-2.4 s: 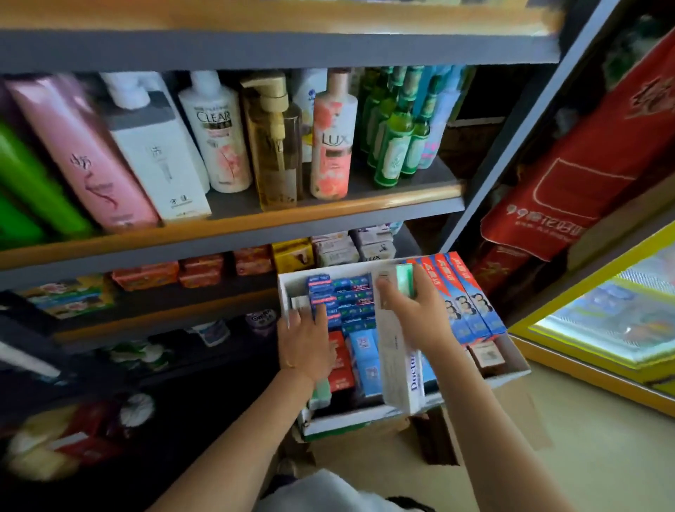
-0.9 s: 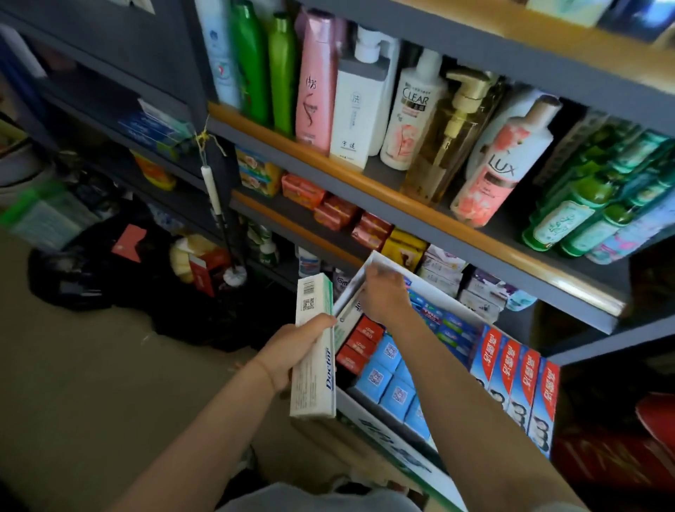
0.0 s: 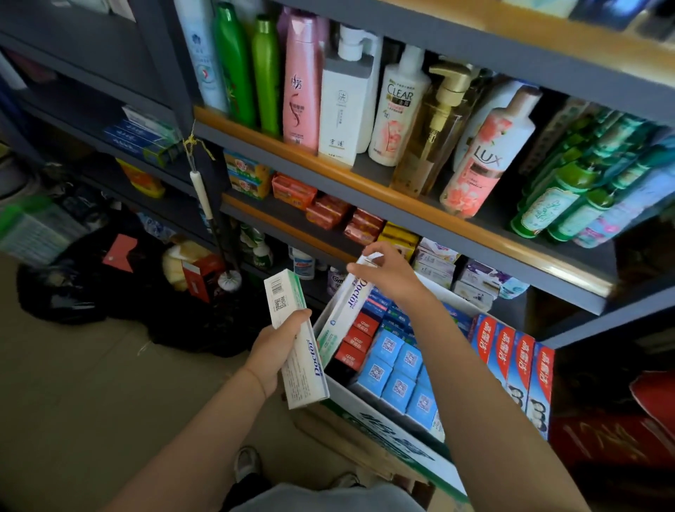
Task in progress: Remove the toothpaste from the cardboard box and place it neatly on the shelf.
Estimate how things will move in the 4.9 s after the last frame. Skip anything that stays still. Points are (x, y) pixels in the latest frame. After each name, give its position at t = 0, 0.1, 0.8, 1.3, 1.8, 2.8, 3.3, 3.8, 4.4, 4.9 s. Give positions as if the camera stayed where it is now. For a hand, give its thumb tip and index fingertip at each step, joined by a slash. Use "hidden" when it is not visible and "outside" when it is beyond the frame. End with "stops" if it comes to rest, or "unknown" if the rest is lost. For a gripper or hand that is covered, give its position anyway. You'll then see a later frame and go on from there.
white and green Doctor toothpaste box: (295, 338) (296, 338) (107, 279) outside (40, 158) (100, 163) (107, 152) (141, 150) (140, 134) (141, 135)
white and green Doctor toothpaste box: (346, 308) (347, 307) (154, 282) outside (57, 141) (149, 127) (155, 126) stops
left hand: (312, 312)/(312, 327) (315, 312)/(314, 331) (69, 243)/(137, 255) outside (33, 134)/(50, 134) (88, 143)/(97, 151) (98, 133)/(113, 144) (112, 149)/(114, 142) (99, 122)/(109, 122) (89, 134)/(96, 140)
right hand: (348, 264)/(362, 256) (348, 260)/(359, 249) (140, 188)/(139, 223) outside (63, 152)/(78, 157) (163, 141)/(171, 136) (93, 156)/(95, 172) (115, 139)/(122, 148) (129, 124)/(135, 130) (97, 145)/(95, 145)

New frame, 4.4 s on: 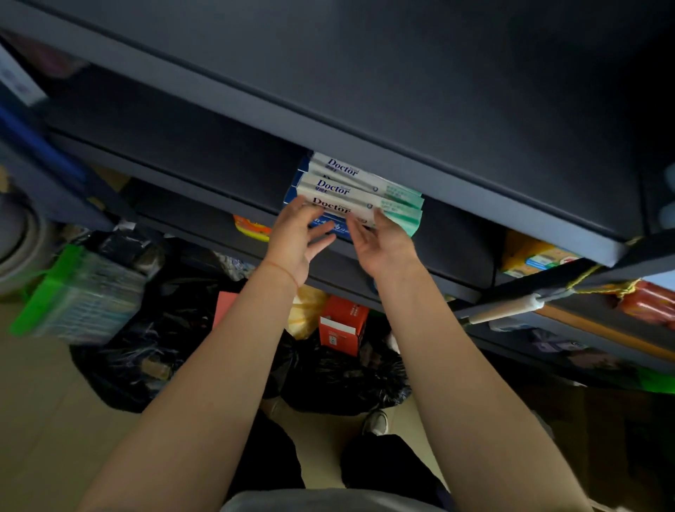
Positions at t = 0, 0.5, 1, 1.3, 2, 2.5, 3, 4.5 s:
left hand: (322, 211)/(323, 201) (313, 240)/(317, 244) (561, 465)/(574, 473) outside outside outside outside outside
right hand: (369, 206)/(363, 206) (368, 278)/(354, 274) outside outside outside outside outside outside

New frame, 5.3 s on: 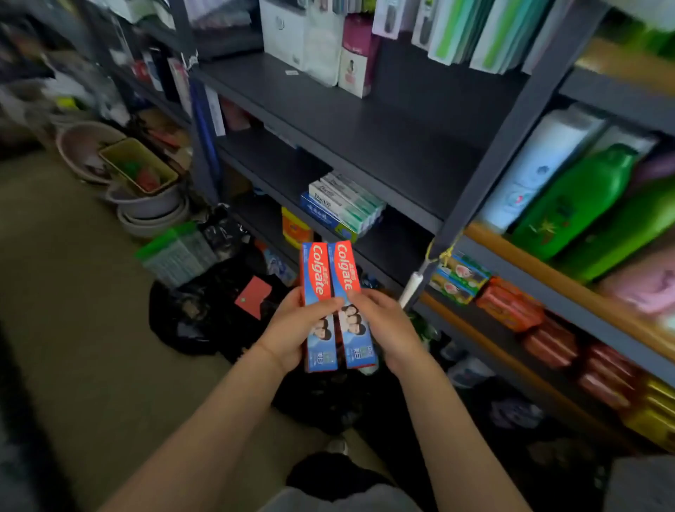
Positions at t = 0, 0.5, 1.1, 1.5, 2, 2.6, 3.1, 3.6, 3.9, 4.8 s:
red and blue Colgate toothpaste box: (352, 304) (349, 247) (376, 255) (386, 254) (390, 247) (394, 243) stops
red and blue Colgate toothpaste box: (319, 307) (315, 271) (315, 271) (323, 273) (330, 276) (336, 273) (362, 250) (380, 254) stops
left hand: (342, 302)/(336, 294) (329, 262)/(327, 267) (326, 264)/(321, 266) (333, 265)/(329, 267) (340, 269)/(337, 270) (339, 266)/(339, 266) (340, 268)/(346, 267) (353, 250)/(350, 245) (354, 254)/(351, 251) (416, 344)/(423, 354)
right hand: (347, 292)/(344, 296) (346, 253)/(355, 246) (371, 256)/(380, 246) (383, 256)/(390, 242) (367, 265)/(381, 239) (358, 254)/(360, 258) (366, 260)/(373, 250) (391, 260)/(392, 249) (379, 263)/(386, 244) (460, 382)/(450, 374)

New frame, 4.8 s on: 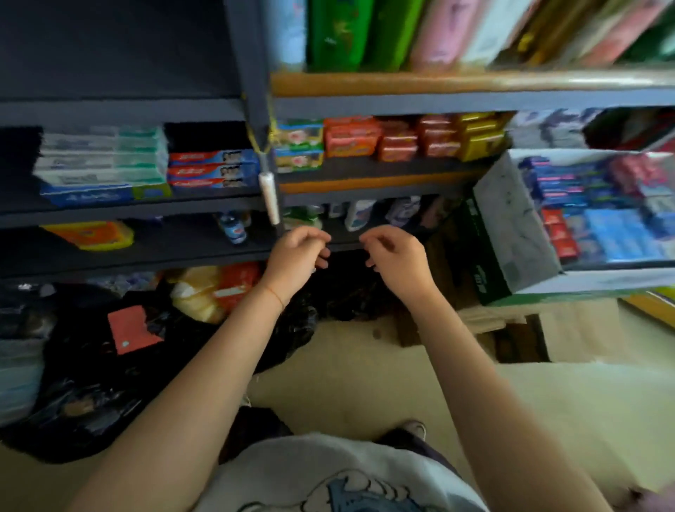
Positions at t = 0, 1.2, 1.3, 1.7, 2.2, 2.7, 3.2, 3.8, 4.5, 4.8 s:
red and blue Colgate toothpaste box: hidden (654, 183) (656, 178) outside (642, 253) (406, 414) (152, 350) (189, 165) (203, 142) (204, 151)
red and blue Colgate toothpaste box: hidden (637, 182) (644, 180) outside (613, 289) outside (134, 441) (139, 257) (134, 253) (156, 262)
left hand: (318, 240)/(331, 243) (609, 193)/(607, 199) (614, 187)/(616, 189) outside/(668, 148) (625, 259)/(598, 247) (325, 492)/(350, 467) (105, 410)/(134, 383) (128, 236)/(145, 238) (128, 233)/(144, 234) (148, 242)/(164, 241)
right hand: (373, 237)/(362, 238) (623, 194)/(659, 175) (633, 187)/(658, 174) outside (672, 255)/(606, 253) (404, 441)/(354, 441) (123, 361)/(136, 375) (185, 173)/(208, 164) (215, 170)/(209, 126) (213, 178)/(202, 143)

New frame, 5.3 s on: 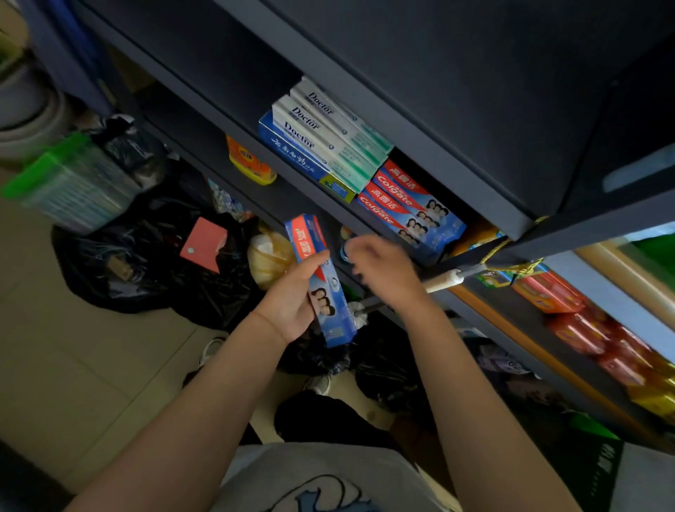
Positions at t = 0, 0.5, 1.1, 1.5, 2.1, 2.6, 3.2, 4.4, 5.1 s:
red and blue Colgate toothpaste box: (321, 280) (351, 248) (401, 208) (408, 205) (404, 212) stops
left hand: (331, 254)/(338, 257) (330, 233)/(352, 241) (354, 226)/(344, 204) (347, 217)/(358, 168) (402, 301)/(402, 297) outside outside outside outside
right hand: (351, 246)/(347, 248) (350, 253)/(363, 241) (411, 231)/(426, 209) (397, 250)/(409, 221) (426, 338)/(421, 353) outside outside outside outside

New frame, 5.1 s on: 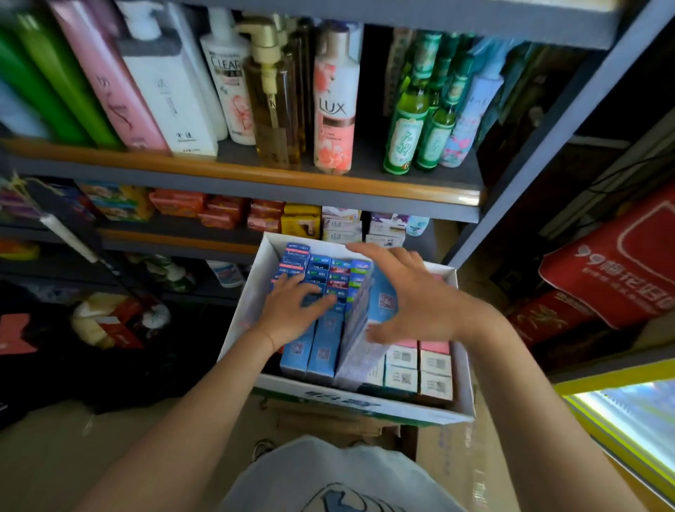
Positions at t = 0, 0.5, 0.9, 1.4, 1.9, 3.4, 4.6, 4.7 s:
white and light blue toothpaste box: (366, 327) (383, 289) (343, 276) (256, 310) outside outside outside outside
white and light blue toothpaste box: hidden hidden (383, 272) (303, 294) outside outside outside outside
left hand: (341, 296)/(332, 296) (412, 292)/(410, 227) (331, 230)/(366, 233) (229, 262)/(270, 259) outside outside outside outside
right hand: (368, 330)/(350, 241) (401, 243)/(389, 162) (381, 228)/(375, 241) (279, 272)/(281, 276) outside outside outside outside

